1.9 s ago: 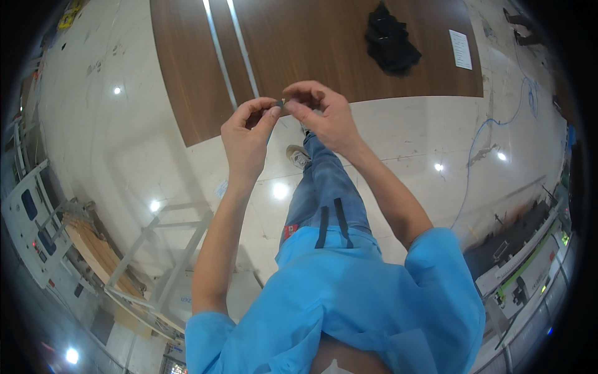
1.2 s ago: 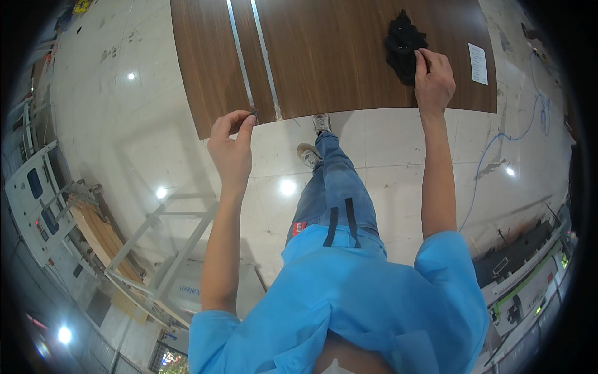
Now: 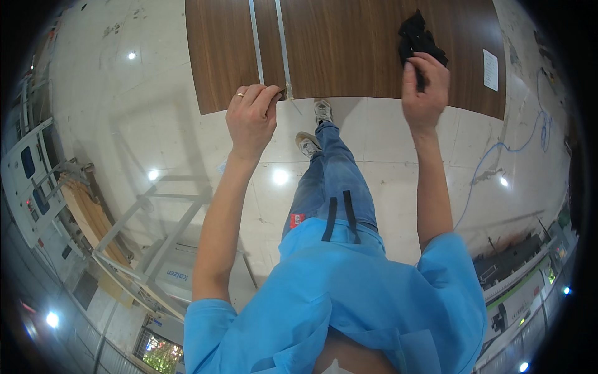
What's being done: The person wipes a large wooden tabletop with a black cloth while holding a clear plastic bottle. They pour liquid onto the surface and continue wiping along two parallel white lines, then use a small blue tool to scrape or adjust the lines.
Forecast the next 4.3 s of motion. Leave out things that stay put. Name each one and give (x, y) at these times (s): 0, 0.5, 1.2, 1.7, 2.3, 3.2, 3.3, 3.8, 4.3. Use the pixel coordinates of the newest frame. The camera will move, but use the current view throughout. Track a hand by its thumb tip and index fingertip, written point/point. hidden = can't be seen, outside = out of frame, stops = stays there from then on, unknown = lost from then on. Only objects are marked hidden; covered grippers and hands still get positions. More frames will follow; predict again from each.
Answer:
small blue scraper blade: (279, 95) (291, 115) (307, 143) (312, 105) (322, 108) (304, 113) (306, 112) (318, 104) (331, 99)
left hand: (276, 94)/(276, 91) (274, 106)/(280, 101) (297, 133)/(292, 128) (246, 78)/(238, 60) (270, 51)/(255, 13) unknown
right hand: (409, 66)/(414, 61) (381, 62)/(383, 57) (302, 161)/(304, 133) (316, 111)/(311, 106) (321, 110)/(321, 110) (302, 115)/(304, 112) (302, 114)/(305, 112) (310, 105)/(311, 108) (329, 102)/(331, 99)

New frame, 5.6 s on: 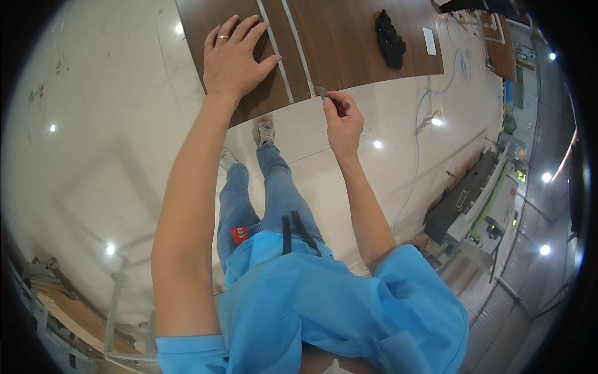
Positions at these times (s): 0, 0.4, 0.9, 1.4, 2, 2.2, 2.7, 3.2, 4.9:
small blue scraper blade: (323, 93) (316, 98) (313, 101) (313, 102) (308, 104) (307, 103) (297, 106) (311, 84) (305, 81)
right hand: (326, 99)/(327, 95) (319, 105)/(319, 97) (316, 107)/(315, 101) (315, 106)/(314, 100) (311, 109)/(309, 105) (310, 108)/(308, 105) (301, 113)/(298, 107) (319, 83)/(315, 78) (312, 82)/(308, 78)

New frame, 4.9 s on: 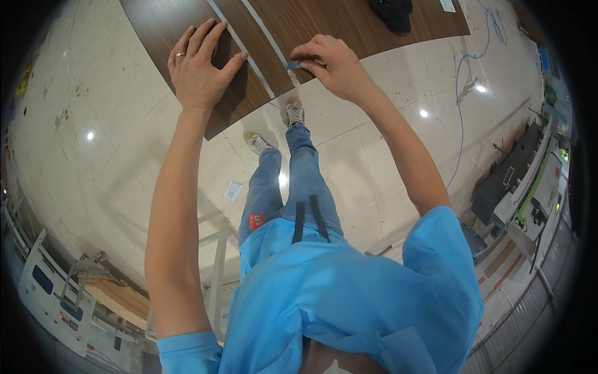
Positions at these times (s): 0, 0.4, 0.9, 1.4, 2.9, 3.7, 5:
small blue scraper blade: (295, 65) (293, 66) (290, 72) (292, 73) (298, 77) (294, 71) (299, 84)
right hand: (304, 64)/(298, 61) (303, 66)/(294, 62) (303, 71)/(292, 68) (304, 72)/(294, 70) (309, 73)/(302, 74) (305, 66)/(295, 67) (315, 83)/(303, 83)

